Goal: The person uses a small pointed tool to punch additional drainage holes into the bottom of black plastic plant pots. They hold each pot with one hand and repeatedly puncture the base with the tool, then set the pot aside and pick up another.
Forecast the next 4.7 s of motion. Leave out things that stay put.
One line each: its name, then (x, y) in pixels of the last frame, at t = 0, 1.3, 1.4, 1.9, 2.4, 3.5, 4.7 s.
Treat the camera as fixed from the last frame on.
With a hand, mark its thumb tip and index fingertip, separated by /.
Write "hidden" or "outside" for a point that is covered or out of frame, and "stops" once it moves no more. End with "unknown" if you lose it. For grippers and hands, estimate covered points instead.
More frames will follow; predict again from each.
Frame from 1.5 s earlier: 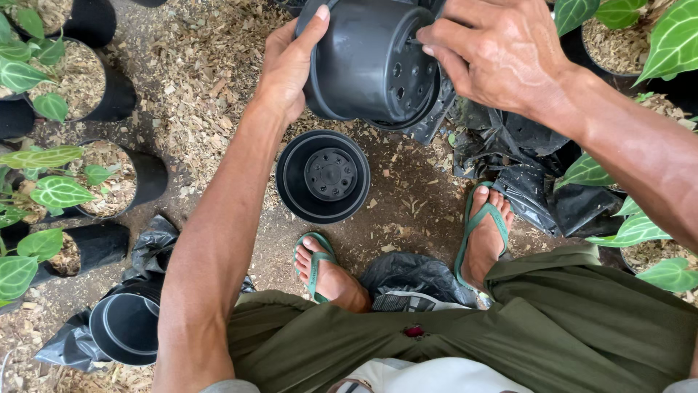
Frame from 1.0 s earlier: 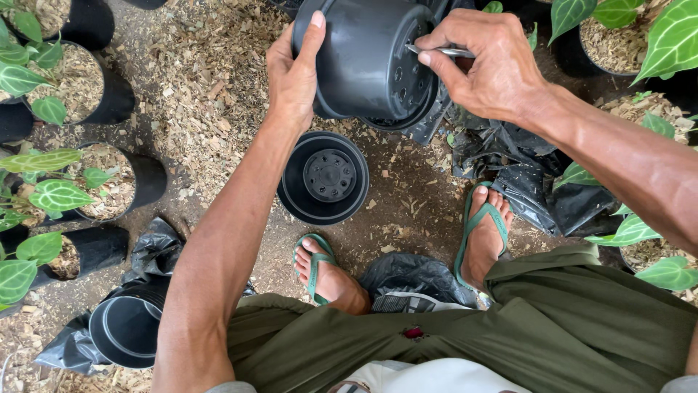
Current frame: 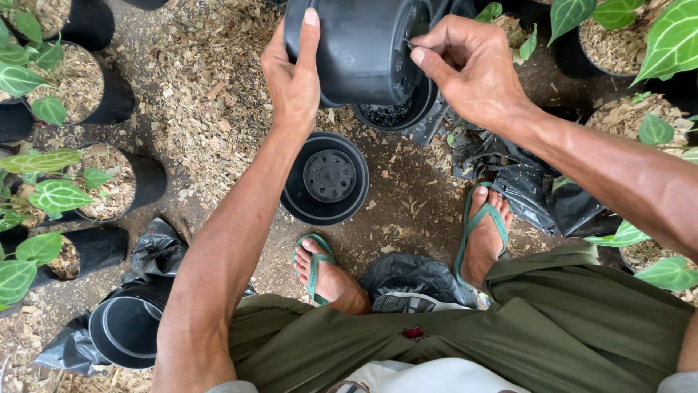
black plastic plant pot: (358, 46) (348, 46) (341, 46) (351, 61) (358, 65) (357, 65) (361, 70)
small pointed metal tool: (436, 51) (443, 87) (421, 43) (436, 12) (437, 11) (443, 14) (447, 27)
left hand: (309, 22)/(323, 27) (316, 26)/(322, 25) (305, 19)/(314, 23) (296, 14)/(310, 28) (307, 9)/(320, 24) (316, 7)/(324, 22) (321, 13)/(325, 28)
right hand: (416, 55)/(414, 53) (420, 51)/(412, 69) (421, 48)/(421, 60) (437, 25)/(437, 14) (461, 35)/(433, 24) (448, 36)/(430, 24) (449, 51)/(430, 33)

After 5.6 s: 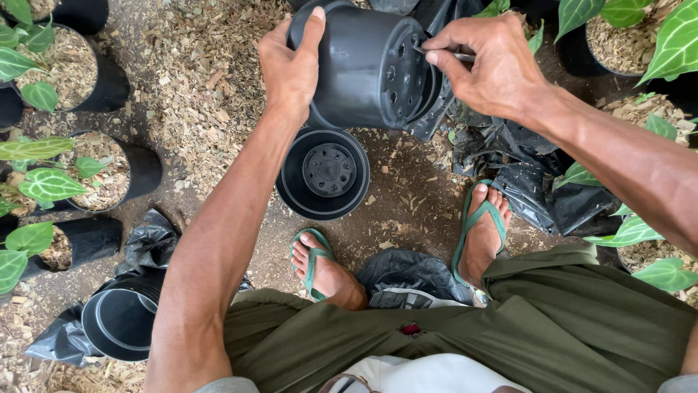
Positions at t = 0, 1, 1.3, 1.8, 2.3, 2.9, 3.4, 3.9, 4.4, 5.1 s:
black plastic plant pot: (362, 68) (362, 62) (366, 66) (369, 65) (367, 66) (364, 61) (360, 60) (357, 50) (362, 55) (366, 57)
small pointed metal tool: (449, 55) (433, 54) (456, 28) (438, 39) (451, 44) (450, 54) (451, 49) (443, 62) (440, 51) (448, 42)
left hand: (319, 16)/(324, 20) (329, 24)/(334, 35) (314, 17)/(323, 34) (313, 14)/(326, 33) (320, 16)/(326, 41) (305, 12)/(321, 32) (303, 15)/(319, 29) (302, 17)/(314, 23) (322, 19)/(328, 35) (314, 15)/(324, 35)
right hand: (434, 55)/(432, 52) (438, 51)/(434, 71) (453, 29)/(445, 18) (456, 44)/(453, 43) (458, 69)/(453, 54) (441, 56)/(438, 54) (436, 45)/(438, 44) (430, 43)/(429, 49) (439, 37)/(435, 47) (428, 55)/(431, 58)

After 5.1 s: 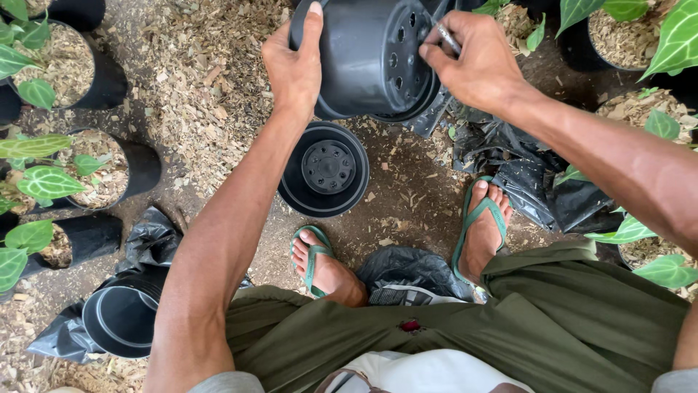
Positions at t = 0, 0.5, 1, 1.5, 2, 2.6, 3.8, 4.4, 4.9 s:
black plastic plant pot: (365, 55) (348, 52) (349, 51) (351, 52) (354, 51) (355, 55) (375, 44) (371, 65) (373, 60)
small pointed metal tool: (447, 38) (443, 39) (433, 38) (443, 34) (441, 34) (436, 62) (456, 14) (441, 60) (447, 49)
left hand: (313, 13)/(323, 33) (296, 5)/(302, 38) outside/(302, 21) outside/(299, 29) outside/(303, 28) outside/(307, 29) (288, 5)/outside (341, 26)/(349, 34) (335, 22)/(343, 30)
right hand: (427, 51)/(431, 55) (451, 39)/(440, 33) (449, 48)/(438, 42) (449, 53)/(438, 44) (451, 61)/(440, 41) (435, 64)/(440, 63) (460, 25)/(460, 15) (434, 69)/(434, 62) (437, 54)/(437, 48)

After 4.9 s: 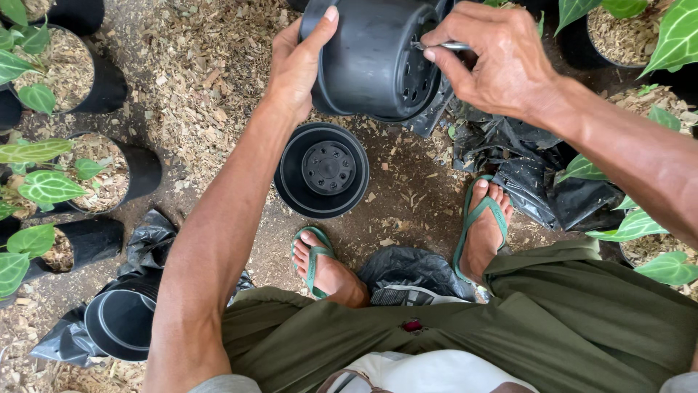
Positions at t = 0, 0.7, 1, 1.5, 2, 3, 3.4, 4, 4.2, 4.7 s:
black plastic plant pot: (371, 58) (365, 40) (360, 35) (371, 56) (344, 50) (362, 59) (362, 61) (365, 62) (368, 64) (363, 50)
small pointed metal tool: (445, 46) (447, 81) (460, 73) (441, 34) (430, 35) (442, 19) (439, 24) (452, 42) (448, 48) (444, 58)
left hand: (332, 20)/(340, 29) (342, 34)/(345, 27) (336, 23)/(339, 8) (334, 20)/(344, 27) (286, 7)/(297, 21) (314, 4)/(322, 28) (325, 4)/(331, 24) (326, 7)/(332, 27) (324, 9)/(332, 26) (326, 10)/(332, 16)
right hand: (436, 51)/(435, 45) (426, 48)/(425, 60) (444, 40)/(434, 56) (422, 37)/(425, 36) (432, 52)/(432, 63) (449, 43)/(437, 19) (447, 49)/(443, 34) (436, 51)/(440, 43) (439, 53)/(438, 50) (428, 41)/(426, 49)

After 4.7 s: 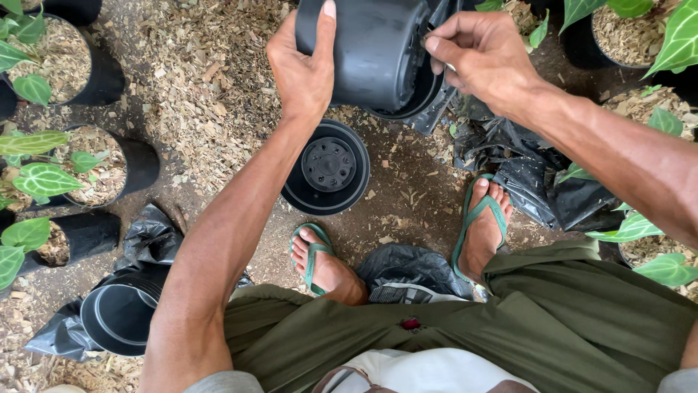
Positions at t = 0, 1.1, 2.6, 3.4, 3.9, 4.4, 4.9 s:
black plastic plant pot: (365, 51) (377, 64) (374, 63) (368, 56) (357, 50) (367, 57) (397, 25)
small pointed metal tool: (445, 61) (453, 34) (461, 46) (438, 41) (479, 64) (452, 29) (473, 58)
left hand: (330, 11)/(336, 17) (331, 16)/(331, 51) (318, 12)/(329, 42) (327, 15)/(334, 36) (311, 3)/(315, 30) (316, 10)/(316, 49) (411, 81)/(415, 46)
right hand: (430, 44)/(428, 52) (443, 45)/(448, 35) (454, 54)/(454, 44) (443, 40)/(443, 51) (455, 41)/(448, 62) (446, 49)/(453, 41) (436, 22)/(440, 26)

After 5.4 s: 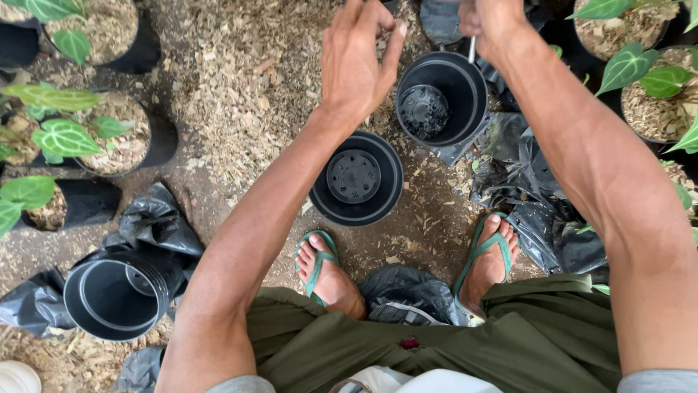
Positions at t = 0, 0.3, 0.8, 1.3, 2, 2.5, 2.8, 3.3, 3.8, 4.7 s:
small pointed metal tool: (471, 67) (445, 64) hidden hidden outside outside outside outside outside outside
black plastic plant pot: (356, 178) (356, 178) (359, 164) (351, 151) (422, 22) outside outside outside outside outside
left hand: (399, 31)/(389, 31) (388, 83)/(385, 52) (356, 94)/(363, 103) (346, 89)/(354, 78) outside outside outside outside outside outside

